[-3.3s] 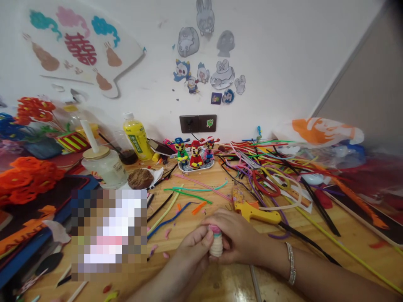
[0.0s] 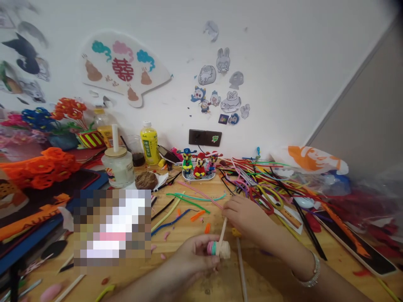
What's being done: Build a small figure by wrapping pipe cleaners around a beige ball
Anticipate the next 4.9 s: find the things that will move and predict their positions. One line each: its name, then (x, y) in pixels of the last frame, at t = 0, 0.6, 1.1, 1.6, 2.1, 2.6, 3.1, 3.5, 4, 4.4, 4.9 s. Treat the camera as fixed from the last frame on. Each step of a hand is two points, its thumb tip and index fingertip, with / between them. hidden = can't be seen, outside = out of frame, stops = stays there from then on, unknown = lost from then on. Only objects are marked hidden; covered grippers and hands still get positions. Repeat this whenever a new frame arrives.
beige pipe cleaner figure with pink and teal end: (219, 249) (218, 248) (212, 241) (207, 232) (216, 246) (211, 242) (204, 229) (208, 236) (202, 227) (207, 237) (201, 225)
beige pipe cleaner: (224, 228) (217, 223) (252, 209) (210, 248) (225, 237) (218, 232) (210, 240) (214, 243) (221, 228) (217, 240) (206, 242)
left hand: (223, 263)/(225, 243) (224, 256)/(223, 254) (213, 246)/(212, 230) (208, 237)/(210, 230) (215, 249)/(219, 247) (208, 248)/(212, 237) (203, 231)/(207, 225) (209, 241)/(213, 235) (203, 230)/(205, 224) (212, 239)/(216, 236) (203, 223)/(206, 224)
right hand: (227, 217)/(224, 217) (219, 224)/(211, 211) (211, 233)/(213, 234) (215, 252)/(215, 259) (217, 232)/(222, 237) (215, 234)/(217, 240) (213, 246)/(217, 254) (210, 252)/(214, 256) (224, 223)/(224, 228) (213, 236)/(213, 244) (206, 258)/(207, 263)

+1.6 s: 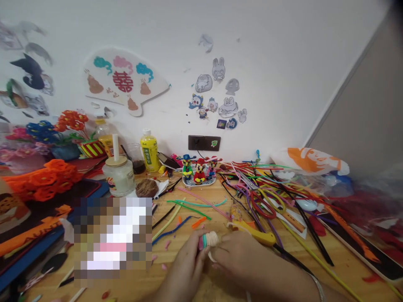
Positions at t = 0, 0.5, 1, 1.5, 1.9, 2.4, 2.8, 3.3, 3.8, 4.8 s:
beige pipe cleaner figure with pink and teal end: (208, 240) (218, 254) (213, 250) (205, 237) (210, 244) (203, 235) (209, 245) (202, 232) (209, 241) (212, 245)
beige pipe cleaner: (211, 257) (224, 246) (218, 240) (210, 249) (214, 252) (218, 237) (215, 250) (206, 252) (214, 236) (214, 234)
left hand: (210, 245)/(212, 238) (217, 257)/(221, 255) (210, 256)/(214, 245) (205, 239)/(209, 232) (210, 249)/(215, 243) (205, 238)/(207, 231) (214, 247)/(218, 244) (204, 231)/(207, 231) (213, 240)/(215, 240) (211, 245)/(215, 241)
right hand: (217, 261)/(218, 268) (218, 240)/(224, 245) (217, 242)/(220, 248) (215, 255)/(219, 262) (212, 261)/(216, 265) (225, 231)/(225, 235) (214, 244)/(215, 252) (207, 267)/(210, 272) (218, 227)/(218, 234) (216, 228)/(217, 235)

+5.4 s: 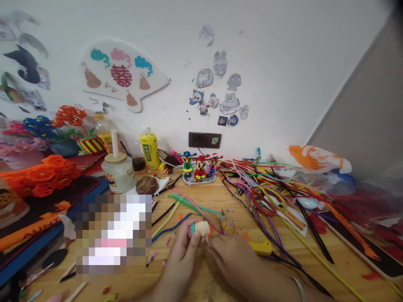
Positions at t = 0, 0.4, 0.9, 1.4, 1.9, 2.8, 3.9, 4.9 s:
beige pipe cleaner figure with pink and teal end: (200, 229) (205, 233) (212, 244) (209, 244) (203, 235) (211, 244) (207, 241) (206, 239)
beige pipe cleaner: (208, 239) (209, 247) (219, 240) (214, 237) (212, 228) (218, 226) (213, 242) hidden
left hand: (200, 228)/(202, 223) (205, 234)/(208, 230) (213, 244)/(218, 241) (209, 242)/(214, 239) (205, 235)/(207, 231) (211, 243)/(214, 240) (208, 237)/(212, 240) (205, 236)/(209, 237)
right hand: (214, 249)/(211, 255) (215, 257)/(217, 261) (218, 230)/(222, 241) (214, 227)/(218, 239) (221, 230)/(211, 235) (222, 220)/(221, 234) (211, 255)/(219, 256) (213, 245)/(213, 241)

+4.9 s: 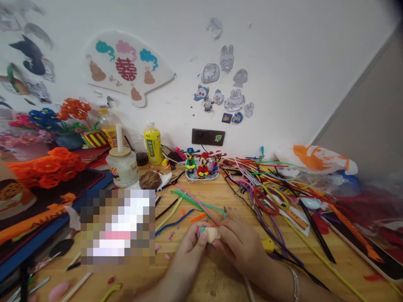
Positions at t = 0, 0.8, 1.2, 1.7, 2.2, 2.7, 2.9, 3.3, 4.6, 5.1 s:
left hand: (208, 232)/(212, 232) (207, 230)/(212, 232) (210, 230)/(211, 229) (209, 229)/(210, 234) (209, 227)/(210, 230) (209, 229)/(210, 233) (210, 231)/(211, 236) (211, 232)/(211, 237) (221, 240)/(218, 237) (223, 242)/(219, 241)
right hand: (216, 241)/(216, 237) (212, 239)/(211, 234) (212, 239)/(209, 230) (211, 240)/(212, 237) (210, 241)/(211, 229) (208, 241)/(207, 228) (213, 236)/(209, 230) (213, 239)/(209, 237) (216, 226)/(214, 230) (219, 230)/(215, 233)

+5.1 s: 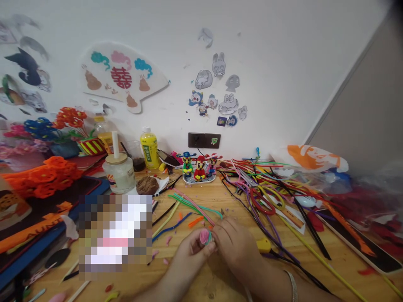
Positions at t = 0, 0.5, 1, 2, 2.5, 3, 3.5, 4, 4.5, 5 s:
beige pipe cleaner figure with pink and teal end: (207, 237) (209, 236) (206, 231) (202, 229) (203, 230) (203, 229) (213, 244) (225, 267) (225, 271) (226, 276)
yellow hot glue gun: (261, 245) (261, 245) (233, 243) (244, 235) (250, 231) (244, 227) (239, 223) (245, 226) stops
left hand: (219, 244)/(215, 243) (217, 240)/(215, 233) (213, 233)/(210, 234) (209, 230)/(201, 231) (210, 233)/(203, 231) (210, 231)/(204, 230) (216, 248)/(219, 245) (227, 272)/(235, 271) (227, 272)/(238, 273) (227, 278)/(239, 278)
right hand: (215, 233)/(212, 236) (219, 225)/(217, 234) (238, 225)/(236, 230) unknown

